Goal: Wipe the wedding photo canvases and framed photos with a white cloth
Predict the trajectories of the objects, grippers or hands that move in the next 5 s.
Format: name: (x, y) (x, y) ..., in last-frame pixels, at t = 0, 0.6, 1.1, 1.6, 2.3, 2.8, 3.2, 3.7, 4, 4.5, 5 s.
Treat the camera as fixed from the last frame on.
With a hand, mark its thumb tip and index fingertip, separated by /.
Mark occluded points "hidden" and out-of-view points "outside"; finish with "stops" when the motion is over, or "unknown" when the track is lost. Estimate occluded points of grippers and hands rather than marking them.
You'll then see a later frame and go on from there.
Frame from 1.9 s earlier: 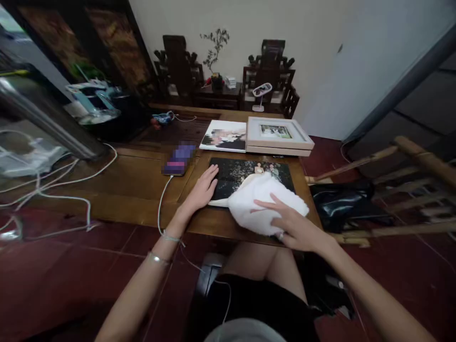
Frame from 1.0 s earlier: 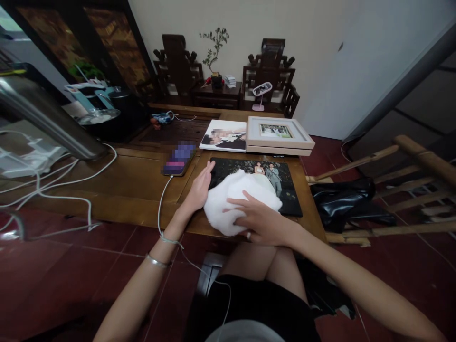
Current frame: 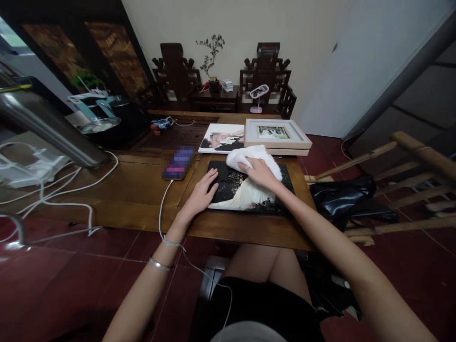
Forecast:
white cloth: (254, 161) (294, 209) (283, 166) (288, 200) (264, 162) (262, 206) (252, 180) (249, 175) (250, 212) (251, 166) (241, 198)
right hand: (241, 163)/(240, 163) (291, 241)/(283, 243) (269, 174)/(268, 175) (283, 227)/(274, 226) (249, 170)/(249, 170) (256, 235)/(245, 230) (239, 196)/(235, 191) (234, 190)/(231, 185) (241, 246)/(231, 239) (236, 175)/(234, 172) (243, 226)/(232, 224)

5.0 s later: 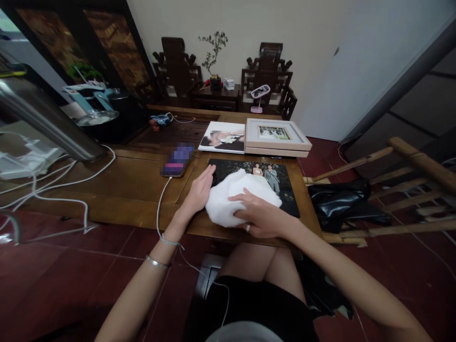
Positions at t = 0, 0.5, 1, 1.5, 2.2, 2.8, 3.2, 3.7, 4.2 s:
white cloth: (241, 197) (246, 162) (258, 162) (287, 176) (281, 163) (290, 208) (278, 179) (259, 184) (254, 171)
left hand: (212, 175)/(217, 167) (219, 181)/(222, 173) stops
right hand: (242, 225)/(232, 223) (233, 161)/(231, 166) (248, 163)/(247, 168) (275, 185)/(271, 187) (269, 169)/(270, 174) (285, 235)/(279, 237) (268, 192)/(265, 193) (245, 201)/(241, 195) (239, 181)/(237, 178)

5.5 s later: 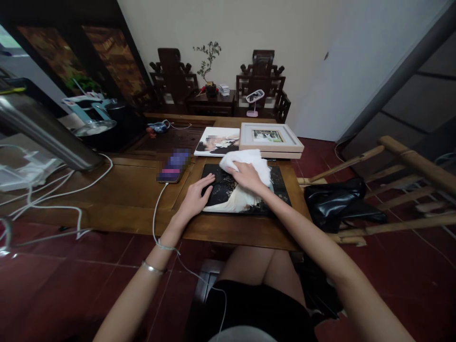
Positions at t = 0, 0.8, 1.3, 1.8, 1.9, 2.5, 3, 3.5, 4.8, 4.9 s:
white cloth: (247, 165) (251, 191) (327, 180) (327, 188) (341, 187) (286, 190) (282, 188) (278, 170) (275, 161) (274, 162)
dark wedding photo canvas with white back and stand: (245, 189) (245, 189) (273, 163) (257, 177) (253, 182) (245, 187) (248, 189) stops
left hand: (214, 185)/(218, 178) (207, 176)/(209, 167) (229, 188)/(222, 177) (215, 171)/(216, 175) (213, 171)/(212, 177) (219, 180)/(212, 180) (220, 187)/(211, 183) (216, 188)/(219, 176) stops
right hand: (227, 167)/(227, 166) (231, 225)/(233, 214) (278, 185)/(289, 204) (317, 185)/(330, 179) (326, 191)/(349, 188) (289, 209)/(280, 216) (281, 209)/(269, 212) (277, 184)/(264, 181) (276, 172)/(265, 171) (277, 174)/(267, 174)

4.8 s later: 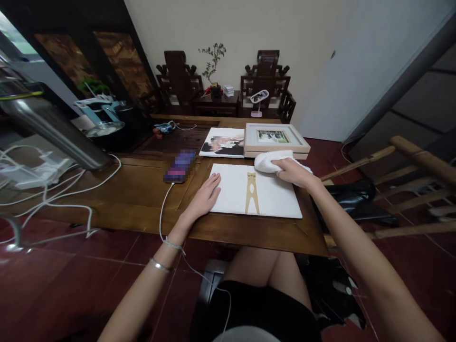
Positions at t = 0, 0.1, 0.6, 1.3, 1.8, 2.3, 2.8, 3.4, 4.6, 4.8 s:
white cloth: (279, 162) (279, 163) (294, 220) (281, 173) (289, 207) (264, 175) (263, 215) (252, 173) (246, 193) (248, 213)
right hand: (281, 173)/(270, 173) (281, 175)/(271, 175) (303, 254)/(282, 252) (276, 189)/(269, 187) (295, 233)/(280, 231) (255, 187)/(245, 179) (259, 249)/(244, 239) (242, 192)/(234, 186) (234, 213)/(228, 208) (233, 239)/(229, 234)

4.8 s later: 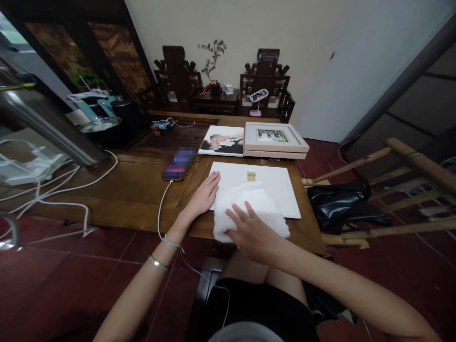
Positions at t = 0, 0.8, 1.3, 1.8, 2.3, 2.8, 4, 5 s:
white cloth: (248, 211) (233, 186) (252, 179) (232, 161) (285, 170) (291, 201) (291, 205) (293, 208)
left hand: (219, 186)/(223, 176) (205, 174)/(214, 168) (219, 184)/(222, 176) stops
right hand: (233, 237)/(228, 232) (219, 209)/(214, 205) (242, 193)/(238, 189) (217, 169)/(216, 166) (275, 181)/(275, 184) (290, 224)/(285, 226) (289, 224)/(278, 225) (293, 234)/(284, 235)

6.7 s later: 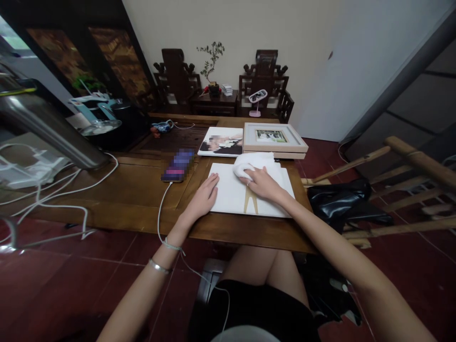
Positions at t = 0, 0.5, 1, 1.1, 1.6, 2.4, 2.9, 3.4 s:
white cloth: (258, 169) (257, 197) (251, 183) (249, 174) (246, 204) (240, 175) (243, 197) (230, 162)
left hand: (218, 188)/(222, 178) (218, 188)/(221, 178) (218, 188)/(223, 178) (218, 187)/(223, 177) (217, 188)/(222, 178) (215, 182)/(220, 175) (213, 179)/(218, 175) (220, 187)/(221, 179)
right hand: (244, 178)/(240, 177) (246, 219)/(236, 213) (239, 200)/(231, 195) (237, 188)/(230, 184) (230, 230)/(223, 222) (228, 189)/(222, 183) (237, 220)/(231, 219) (212, 166)/(213, 169)

